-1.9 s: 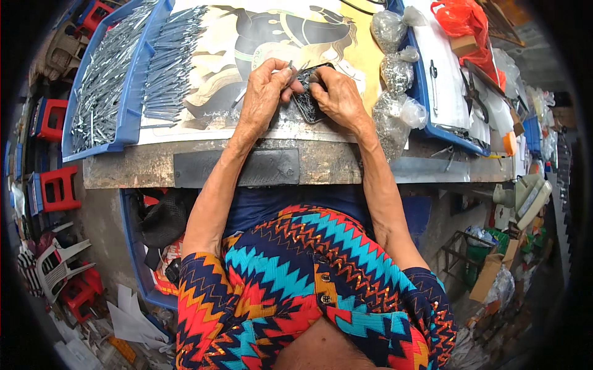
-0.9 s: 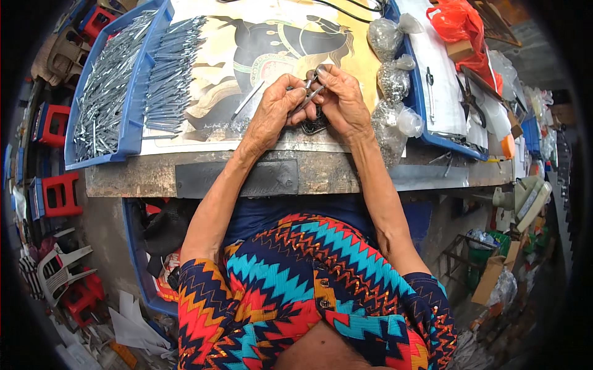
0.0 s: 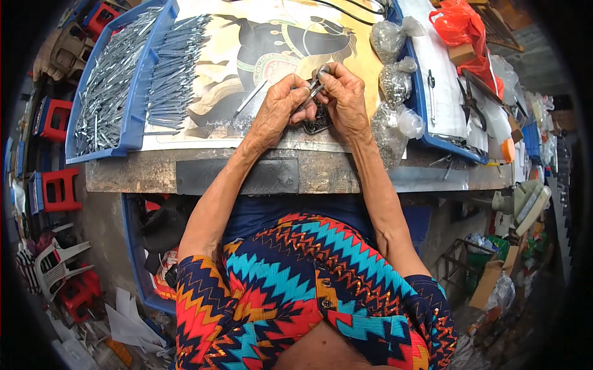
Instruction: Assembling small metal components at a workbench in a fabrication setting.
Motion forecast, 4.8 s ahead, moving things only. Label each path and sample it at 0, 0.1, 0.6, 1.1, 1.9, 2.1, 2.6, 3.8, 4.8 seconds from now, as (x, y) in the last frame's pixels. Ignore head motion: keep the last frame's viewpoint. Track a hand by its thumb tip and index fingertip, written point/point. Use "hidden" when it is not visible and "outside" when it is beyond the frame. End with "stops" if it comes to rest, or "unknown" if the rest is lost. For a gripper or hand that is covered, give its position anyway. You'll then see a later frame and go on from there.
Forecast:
small bunch of metal rods: (309, 94) (309, 95) (306, 94) (244, 89) (257, 72) (257, 75) (241, 72) (285, 88) (287, 89)
slim silver metal rod: (250, 98) (250, 98) (250, 98) (250, 98) (265, 83) (266, 83) (280, 76) (300, 85) (301, 85)
left hand: (306, 89)/(311, 95) (306, 88)/(311, 95) (305, 84)/(306, 91) (250, 102)/(238, 90) (264, 84)/(260, 79) (270, 81)/(262, 79) (259, 74)/(258, 67) (305, 97)/(303, 97) (303, 96)/(300, 96)
right hand: (321, 74)/(319, 75) (319, 76)/(317, 75) (317, 79)/(315, 78) (321, 91)/(320, 89) (312, 94)/(318, 91) (317, 91)/(324, 89) (319, 80)/(313, 76) (316, 78)/(311, 82) (313, 83)/(314, 85)

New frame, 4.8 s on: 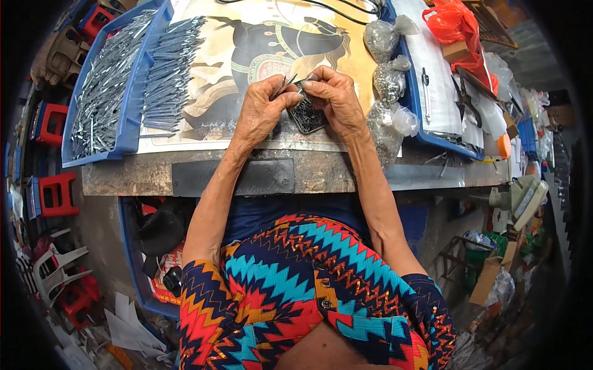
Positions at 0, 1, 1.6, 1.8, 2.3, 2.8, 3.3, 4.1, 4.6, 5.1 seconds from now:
small bunch of metal rods: (282, 89) (260, 91) (276, 91) (277, 88) (262, 63) (191, 27) hidden hidden hidden hidden
slim silver metal rod: (295, 84) (269, 89) (283, 86) (283, 82) hidden hidden hidden hidden hidden hidden
left hand: (298, 96)/(294, 96) (272, 74)/(273, 82) (292, 86)/(294, 88) (286, 84)/(293, 89) (263, 70)/(273, 68) (184, 36)/(192, 27) (181, 37)/(186, 32) (75, 141)/(71, 127) (83, 142)/(78, 117) (82, 144)/(78, 115)
right hand: (307, 83)/(308, 84) (307, 97)/(312, 93) (315, 83)/(314, 89) (315, 79)/(312, 84) (316, 89)/(314, 84) (317, 82)/(313, 86) (318, 80)/(313, 83) (314, 82)/(313, 85) (308, 88)/(308, 93) (304, 90)/(305, 96)

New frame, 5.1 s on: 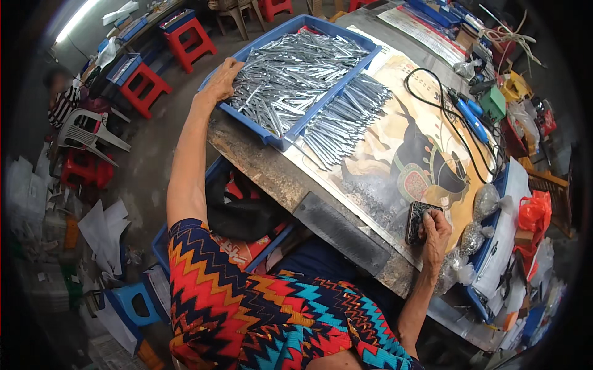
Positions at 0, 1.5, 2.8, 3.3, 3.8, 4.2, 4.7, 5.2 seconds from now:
large handful of silver metal rods: hidden hidden hidden hidden hidden (273, 70) (272, 43) (297, 39)
left hand: (226, 89)/(243, 64) (249, 89)/(258, 77) (272, 94)/(280, 80) (268, 96)/(283, 80) (272, 92)/(278, 78) (274, 84)/(277, 66) (277, 55)/(272, 49) (310, 43)/(307, 41)

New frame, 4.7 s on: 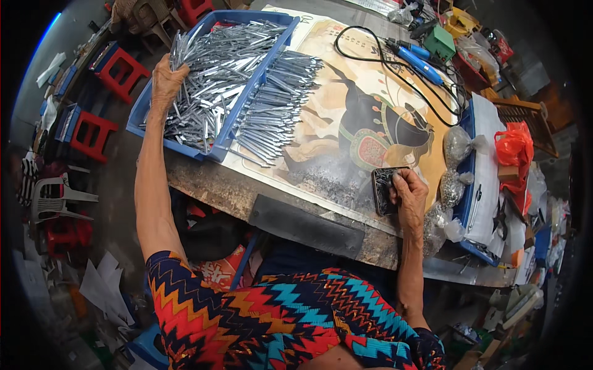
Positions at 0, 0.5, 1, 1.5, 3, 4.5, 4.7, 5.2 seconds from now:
large handful of silver metal rods: (180, 55) (197, 43) (368, 141) (382, 145) (392, 150) stops
left hand: (187, 66)/(181, 61) (210, 43)/(208, 41) (364, 144)/(365, 136) (372, 154)/(368, 138) (395, 159)/(397, 156) (395, 166)/(392, 169) stops
right hand: (397, 176)/(393, 177) (400, 178)/(395, 179) (404, 175)/(400, 176) (398, 177)/(399, 176) (407, 170)/(405, 166) (409, 158)/(405, 157) (407, 159)/(404, 159) (402, 164)/(402, 165)

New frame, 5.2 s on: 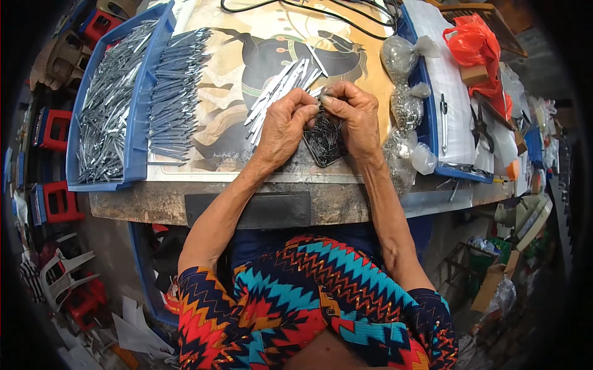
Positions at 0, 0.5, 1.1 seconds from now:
slim silver metal rod: (317, 104) (265, 82) (264, 85)
left hand: (317, 108)/(316, 111) (275, 84)/(270, 81) (267, 92)/(264, 81)
right hand: (326, 99)/(327, 100) (336, 98)/(334, 100) (342, 121)/(341, 117)

